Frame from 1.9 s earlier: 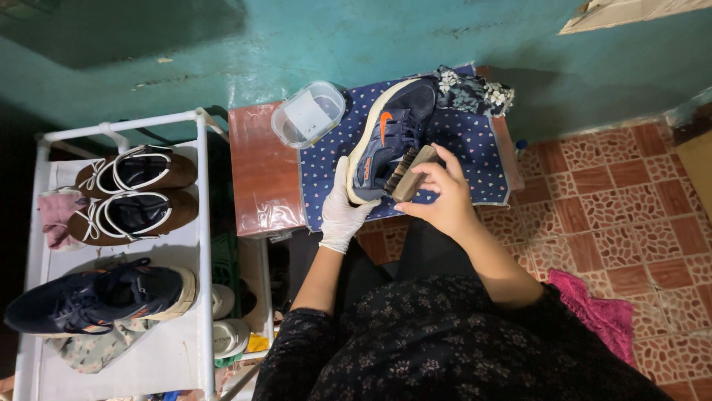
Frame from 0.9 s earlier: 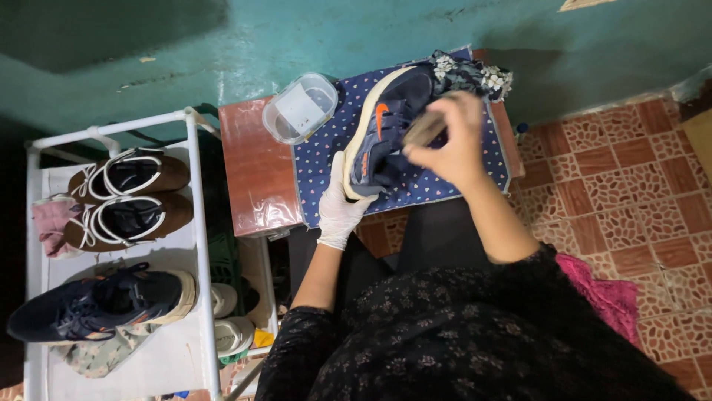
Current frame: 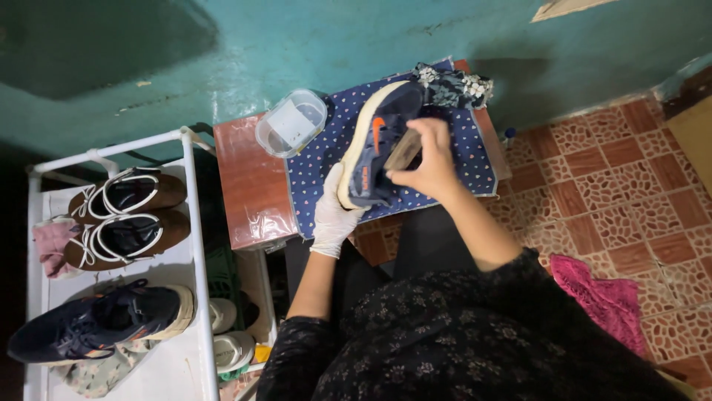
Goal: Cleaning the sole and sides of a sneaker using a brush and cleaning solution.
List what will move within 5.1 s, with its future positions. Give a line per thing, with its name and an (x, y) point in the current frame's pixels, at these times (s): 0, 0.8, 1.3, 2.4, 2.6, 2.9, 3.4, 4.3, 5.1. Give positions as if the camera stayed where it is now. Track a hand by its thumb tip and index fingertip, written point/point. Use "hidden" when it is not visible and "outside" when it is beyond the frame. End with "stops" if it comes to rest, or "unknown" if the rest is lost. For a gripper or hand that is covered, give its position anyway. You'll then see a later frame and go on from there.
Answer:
wooden shoe brush: (403, 151) (406, 143) (411, 143) (411, 129) (412, 137) (410, 149) (388, 163) (408, 167) (391, 177)
right hand: (392, 177)/(408, 122) (393, 166)/(421, 115) (401, 167)/(419, 114) (396, 155)/(418, 101) (401, 164)/(418, 111) (403, 179)/(418, 119) (379, 195)/(400, 135) (396, 189)/(415, 143) (386, 209)/(393, 153)

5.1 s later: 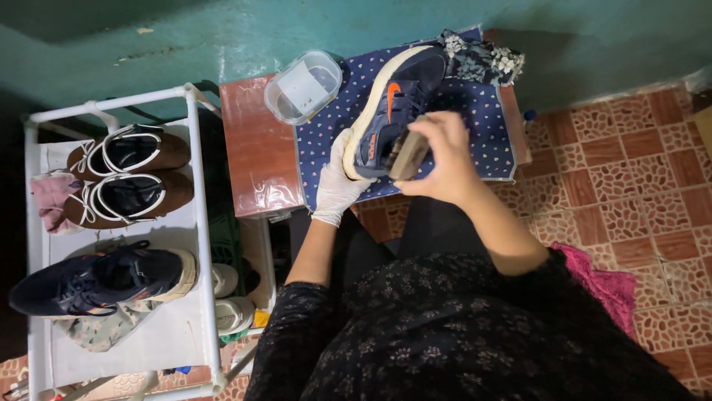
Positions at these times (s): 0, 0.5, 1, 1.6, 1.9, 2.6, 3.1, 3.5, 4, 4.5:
wooden shoe brush: (408, 153) (418, 132) (415, 129) (299, 78) (293, 79) (281, 81) (316, 67) (320, 73) (315, 75) (317, 80)
right hand: (399, 186)/(413, 126) (404, 163)/(430, 100) (402, 161)/(424, 95) (288, 99)/(302, 50) (275, 91)/(290, 36) (277, 91)/(287, 43) (320, 94)/(315, 48) (327, 103)/(320, 59) (323, 106)/(316, 57) (323, 110)/(318, 60)

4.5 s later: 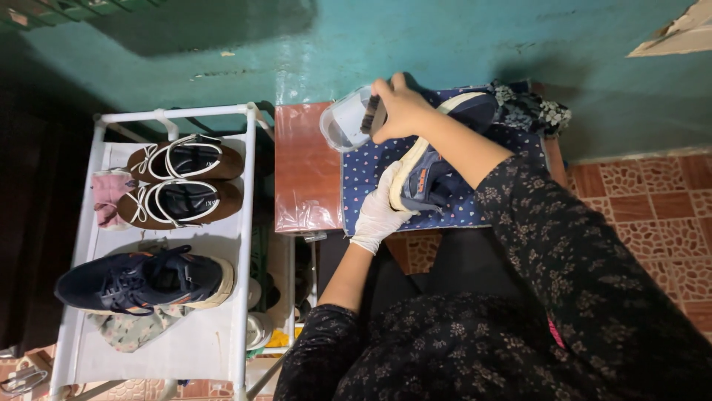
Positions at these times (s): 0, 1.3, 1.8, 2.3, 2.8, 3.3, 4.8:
navy sneaker with orange logo: (436, 156) (484, 138) (479, 144) (481, 141) (476, 139) (482, 147) (464, 133)
wooden shoe brush: (374, 116) (533, 136) (543, 138) (525, 145) (519, 156) (550, 136) (514, 136)
left hand: (415, 211)/(395, 161) (488, 185)/(453, 120) (487, 195)/(472, 133) (493, 180)/(473, 127) (486, 191)/(465, 124) (488, 196)/(481, 131) (473, 185)/(449, 109)
right hand: (376, 143)/(377, 98) (498, 165)/(572, 113) (505, 158)/(580, 121) (489, 174)/(558, 127) (481, 184)/(554, 144) (518, 150)/(591, 114) (482, 150)/(550, 111)

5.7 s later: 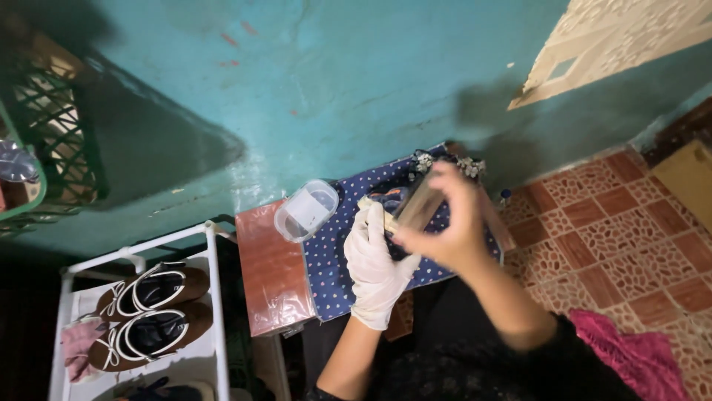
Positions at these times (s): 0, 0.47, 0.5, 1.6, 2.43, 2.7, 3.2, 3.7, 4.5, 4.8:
navy sneaker with orange logo: (388, 208) (395, 215) (394, 214) (396, 215) (393, 221) (395, 222) (394, 221) (395, 221) (389, 225) (387, 227)
wooden shoe brush: (419, 204) (438, 182) (437, 181) (443, 199) (435, 207) (439, 211) (435, 218) (433, 225) (426, 228) (426, 227)
left hand: (415, 252)/(376, 204) (421, 253)/(379, 205) (421, 252)/(379, 205) (421, 256)/(379, 214) (425, 260)/(375, 221) (421, 258)/(372, 221) (422, 255)/(370, 219) (425, 256)/(372, 221) (425, 252)/(361, 221) (422, 258)/(358, 228)
right hand: (392, 230)/(431, 181) (413, 212)/(449, 161) (416, 208)/(453, 157) (420, 226)/(460, 180) (415, 239)/(450, 191) (420, 238)/(460, 194) (419, 243)/(456, 204) (412, 253)/(451, 215) (407, 263)/(443, 213) (407, 260)/(442, 208)

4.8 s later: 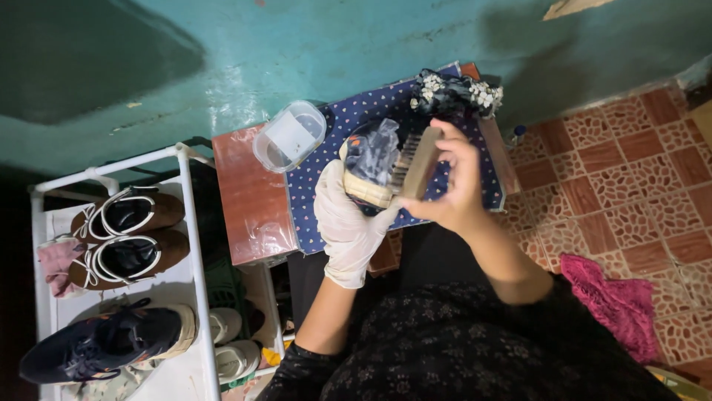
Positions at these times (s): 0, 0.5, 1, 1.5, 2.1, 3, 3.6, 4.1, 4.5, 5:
navy sneaker with orange logo: (372, 162) (367, 165) (364, 164) (355, 162) (362, 157) (368, 175) stops
wooden shoe brush: (417, 165) (417, 139) (413, 149) (408, 153) (407, 151) (412, 155) (407, 158) (401, 171) (403, 168) (410, 163)
left hand: (409, 200)/(337, 161) (397, 202)/(331, 165) (395, 203)/(327, 171) (393, 199)/(322, 171) (389, 198)/(327, 167) (387, 222)/(310, 168) (381, 212)/(298, 159) (384, 223)/(309, 168) stops
right hand: (392, 202)/(438, 143) (401, 172)/(449, 110) (395, 175)/(439, 127) (388, 170)/(430, 128) (390, 166)/(431, 127) (397, 170)/(433, 127) (388, 179)/(420, 134) (380, 191)/(416, 141) (384, 195)/(425, 150) (390, 183)/(431, 144)

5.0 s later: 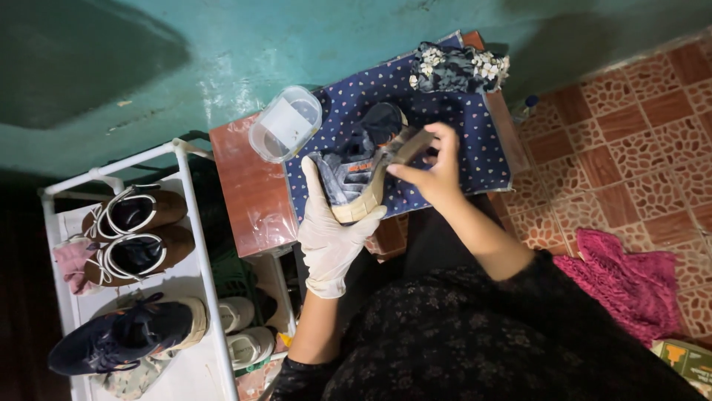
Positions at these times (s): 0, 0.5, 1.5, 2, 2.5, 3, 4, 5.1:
navy sneaker with orange logo: (359, 164) (361, 167) (333, 106) (345, 123) (371, 153) (368, 154) (358, 151) (365, 157)
wooden shoe brush: (409, 148) (397, 161) (435, 143) (440, 147) (427, 162) (404, 148) (399, 132) (394, 160)
left hand: (381, 212)/(299, 160) (383, 217)/(302, 167) (345, 132)/(269, 75) (367, 153)/(287, 83) (373, 229)/(311, 180) (376, 224)/(323, 174) (346, 211)/(345, 195) (339, 199)/(291, 172)
right hand: (389, 170)/(430, 127) (379, 191)/(421, 130) (437, 146)/(462, 120) (444, 147)/(465, 124) (422, 172)/(451, 140) (389, 170)/(422, 124) (387, 163)/(408, 101) (387, 191)/(395, 133)

